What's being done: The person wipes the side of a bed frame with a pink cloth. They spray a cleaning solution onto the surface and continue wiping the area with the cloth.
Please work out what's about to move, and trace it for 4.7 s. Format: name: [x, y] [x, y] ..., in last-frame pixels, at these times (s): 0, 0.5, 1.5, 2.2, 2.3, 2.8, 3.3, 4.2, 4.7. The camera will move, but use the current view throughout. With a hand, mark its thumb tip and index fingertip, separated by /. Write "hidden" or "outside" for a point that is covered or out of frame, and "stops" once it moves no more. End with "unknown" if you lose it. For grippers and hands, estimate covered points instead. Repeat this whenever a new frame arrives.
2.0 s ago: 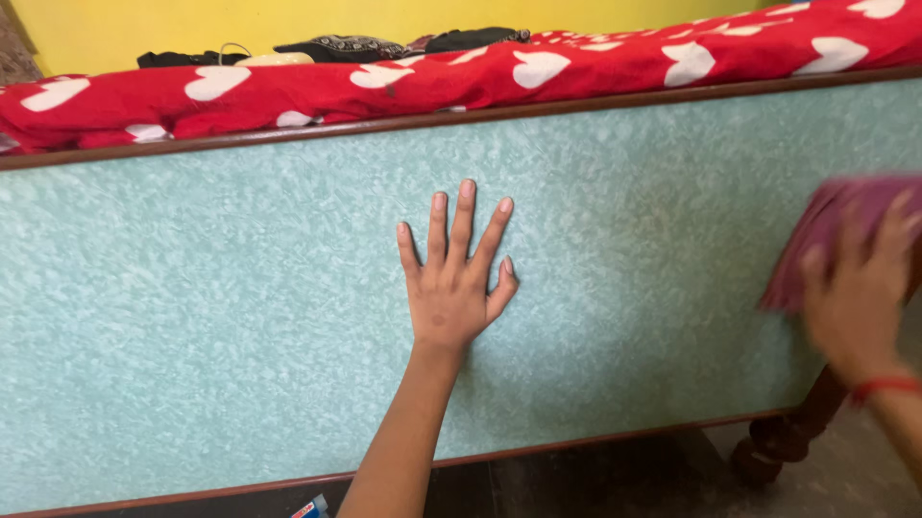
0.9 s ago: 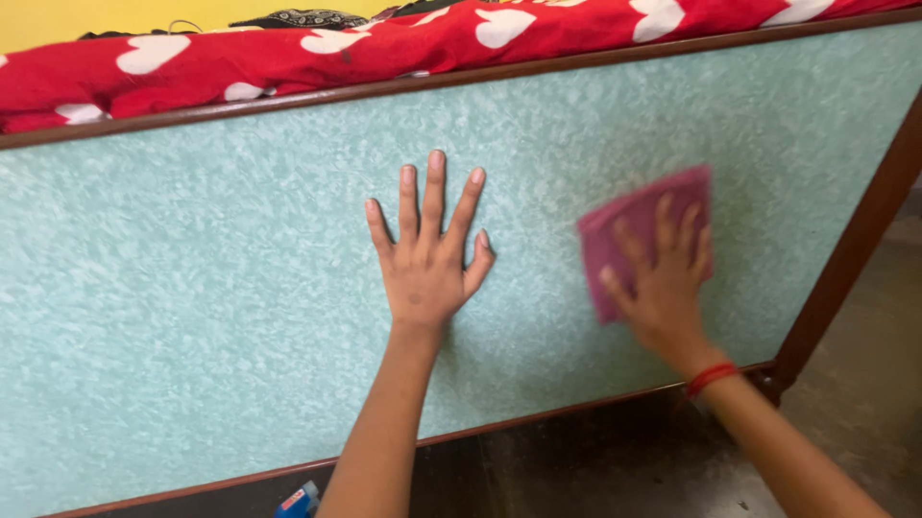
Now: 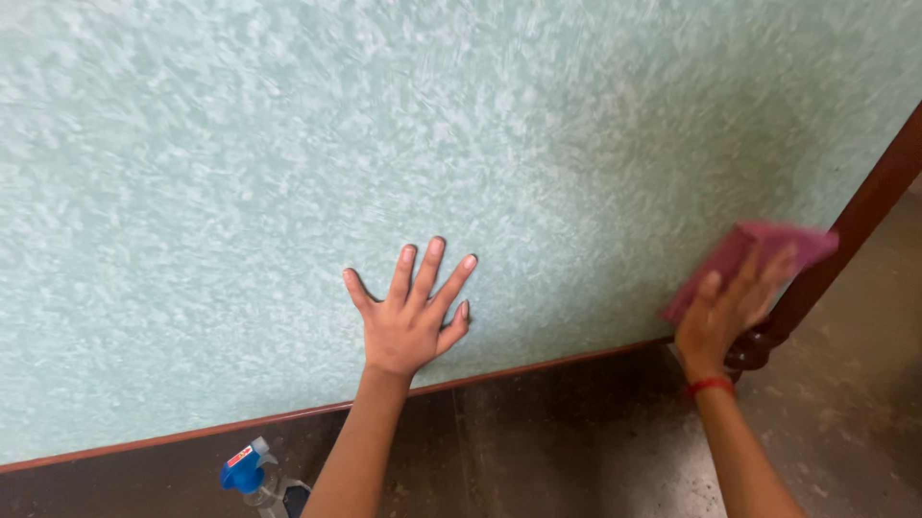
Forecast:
pink cloth: [749, 270] [713, 238] [691, 314] [689, 331] [647, 337] [721, 295] [573, 297] [593, 279] [599, 343]
right hand: [711, 275]/[760, 242] [670, 243]/[714, 200] [663, 309]/[704, 284] [667, 327]/[709, 307] [620, 340]/[657, 313] [695, 287]/[735, 270] [538, 331]/[534, 295] [554, 310]/[564, 271] [565, 353]/[625, 323]

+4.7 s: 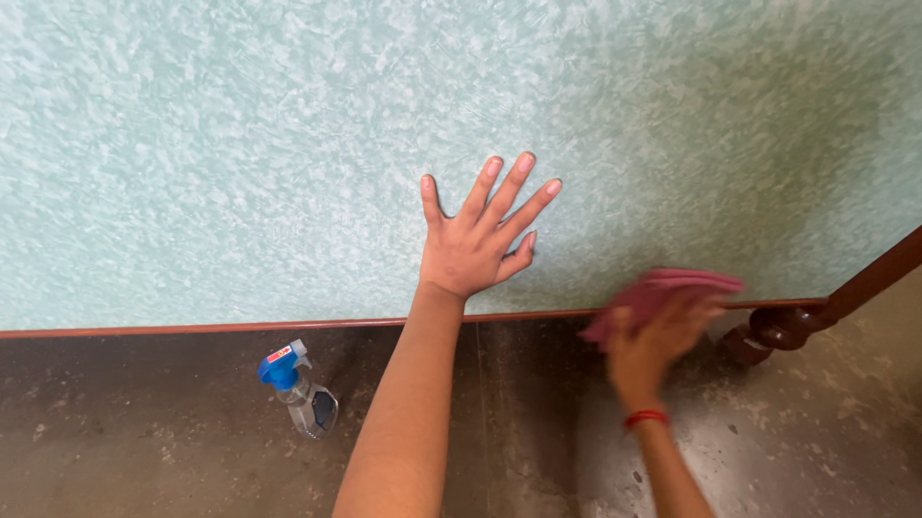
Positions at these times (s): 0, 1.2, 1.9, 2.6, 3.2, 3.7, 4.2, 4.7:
pink cloth: [660, 305] [733, 228] [698, 227] [630, 258] [587, 306] [692, 287] [513, 241] [548, 307]
left hand: [529, 223]/[557, 182] [519, 222]/[553, 183] [526, 223]/[558, 182] [528, 224]/[561, 184] [529, 224]/[562, 182] [522, 223]/[556, 181] [439, 264]/[484, 211] [254, 290]/[297, 197]
right hand: [619, 310]/[693, 289] [714, 230]/[775, 203] [665, 233]/[722, 193] [593, 272]/[639, 229] [548, 319]/[593, 280] [655, 286]/[719, 258] [469, 270]/[483, 219] [517, 336]/[532, 291]

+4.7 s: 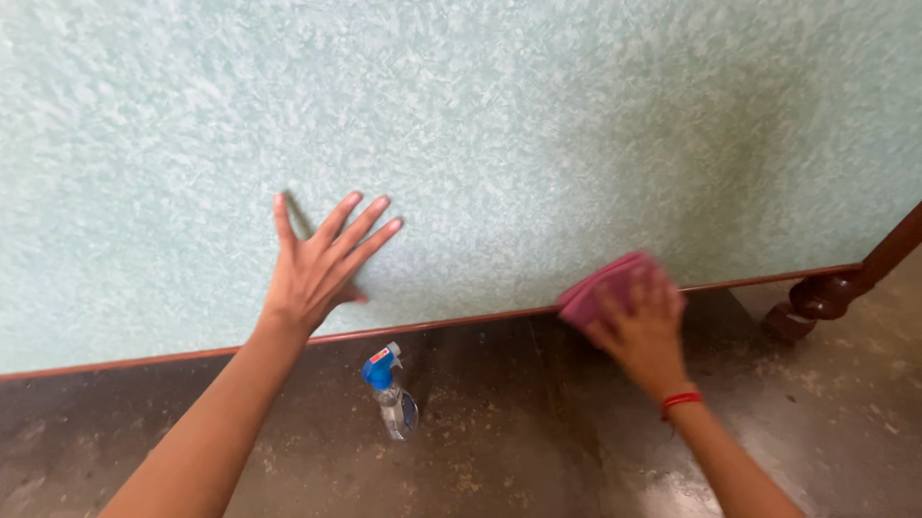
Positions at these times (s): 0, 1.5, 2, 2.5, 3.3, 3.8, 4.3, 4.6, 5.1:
pink cloth: [617, 295] [599, 291] [491, 252] [507, 320] [532, 277] [505, 271] [514, 290] [456, 305] [296, 323]
left hand: [366, 308]/[404, 223] [350, 305]/[396, 222] [345, 311]/[394, 224] [350, 313]/[399, 226] [345, 312]/[394, 224] [339, 312]/[387, 233] [269, 331]/[277, 275] [249, 340]/[232, 266] [131, 331]/[191, 284]
right hand: [592, 325]/[601, 283] [582, 317]/[585, 278] [492, 274]/[470, 244] [507, 343]/[481, 316] [523, 306]/[522, 259] [521, 292]/[469, 304] [529, 327]/[473, 298] [475, 346]/[416, 329] [307, 348]/[259, 346]

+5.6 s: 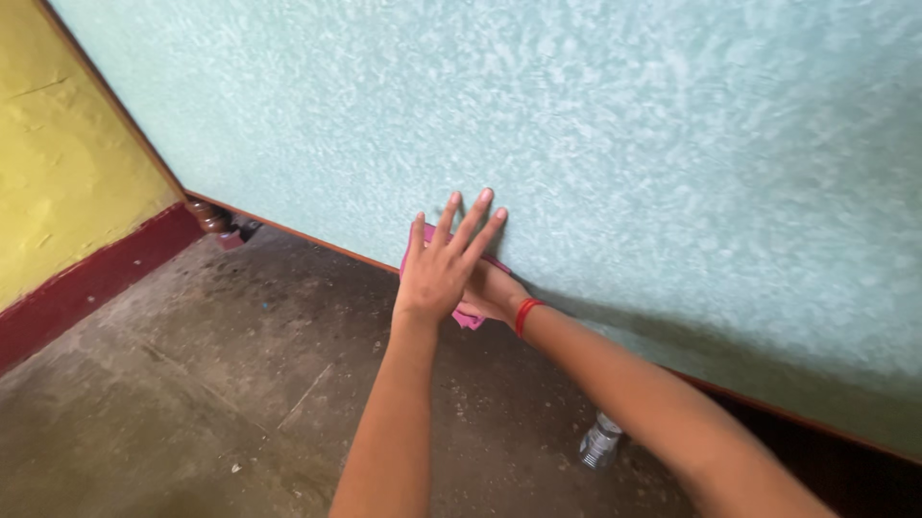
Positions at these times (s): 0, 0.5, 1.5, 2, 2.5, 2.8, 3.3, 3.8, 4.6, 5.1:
pink cloth: [454, 275] [500, 293] outside [839, 363] [568, 293] [465, 278] [395, 248] [492, 290] outside outside
left hand: [454, 254]/[502, 207] [457, 264]/[506, 215] [464, 260]/[510, 204] [455, 258]/[513, 206] [445, 260]/[503, 213] [444, 260]/[495, 212] [445, 255]/[487, 213] [443, 252]/[494, 213] [451, 254]/[488, 198] [450, 261]/[479, 192]
right hand: [460, 300]/[443, 255] [498, 331]/[455, 284] outside [865, 440]/[778, 389] [581, 335]/[535, 297] [480, 304]/[467, 259] [393, 271]/[373, 242] [508, 331]/[461, 300] outside/[890, 368] outside/[891, 372]

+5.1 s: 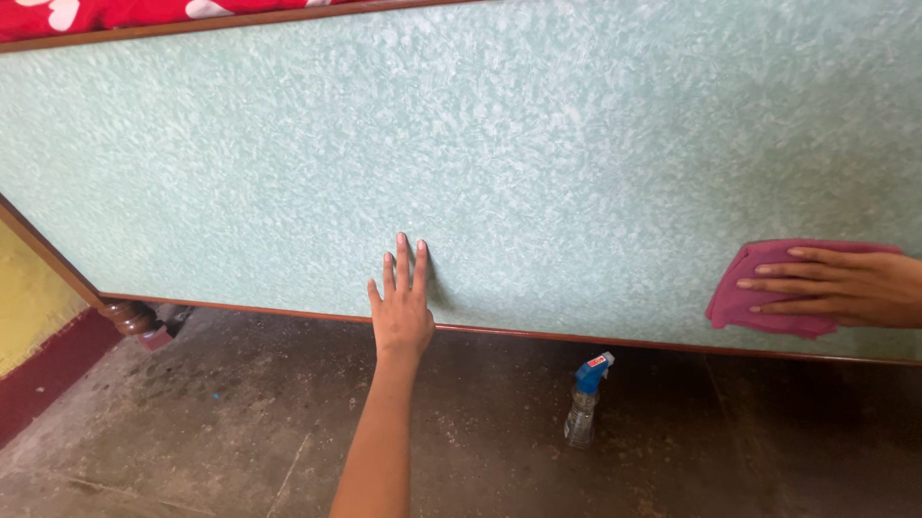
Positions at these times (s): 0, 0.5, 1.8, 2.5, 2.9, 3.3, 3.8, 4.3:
pink cloth: [792, 286] [656, 307] [322, 285] [456, 297] [639, 281] [886, 281] [907, 280] [636, 276]
left hand: [405, 307]/[419, 242] [393, 308]/[422, 245] [388, 294]/[412, 254] [392, 297]/[420, 249] [401, 303]/[421, 243] [459, 293]/[421, 245] [465, 288]/[415, 242] [437, 298]/[412, 249]
right hand: [822, 335]/[745, 317] [694, 353]/[624, 326] [335, 308]/[305, 288] [484, 329]/[435, 304] [671, 324]/[607, 299] outside/[840, 302] outside/[881, 298] [669, 312]/[616, 284]

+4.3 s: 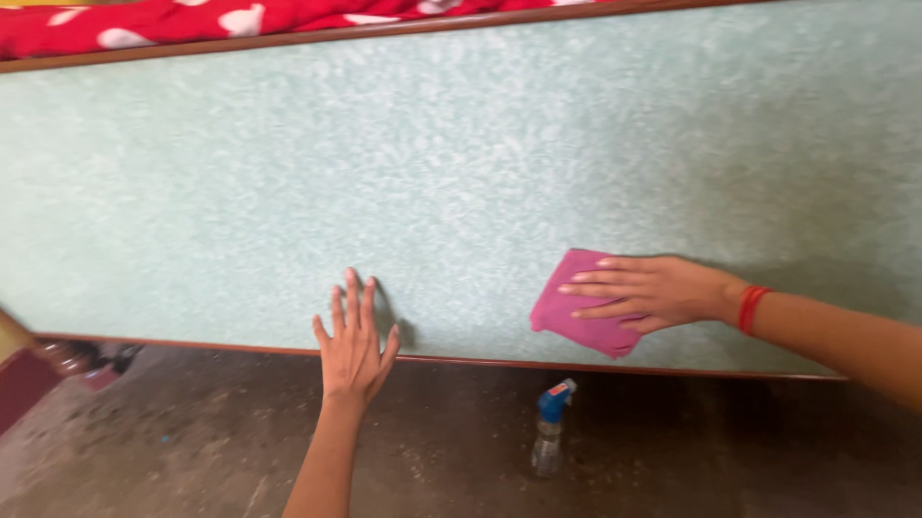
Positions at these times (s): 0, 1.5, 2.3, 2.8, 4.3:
pink cloth: [591, 301] [327, 285] [709, 277] [836, 261] [279, 245]
left hand: [394, 329]/[366, 280] [263, 342]/[216, 309] [424, 310]/[357, 253] [443, 319]/[357, 254] [293, 319]/[220, 265]
right hand: [624, 336]/[571, 310] [361, 322]/[309, 290] [755, 316]/[690, 299] [870, 304]/[807, 278] [310, 285]/[263, 246]

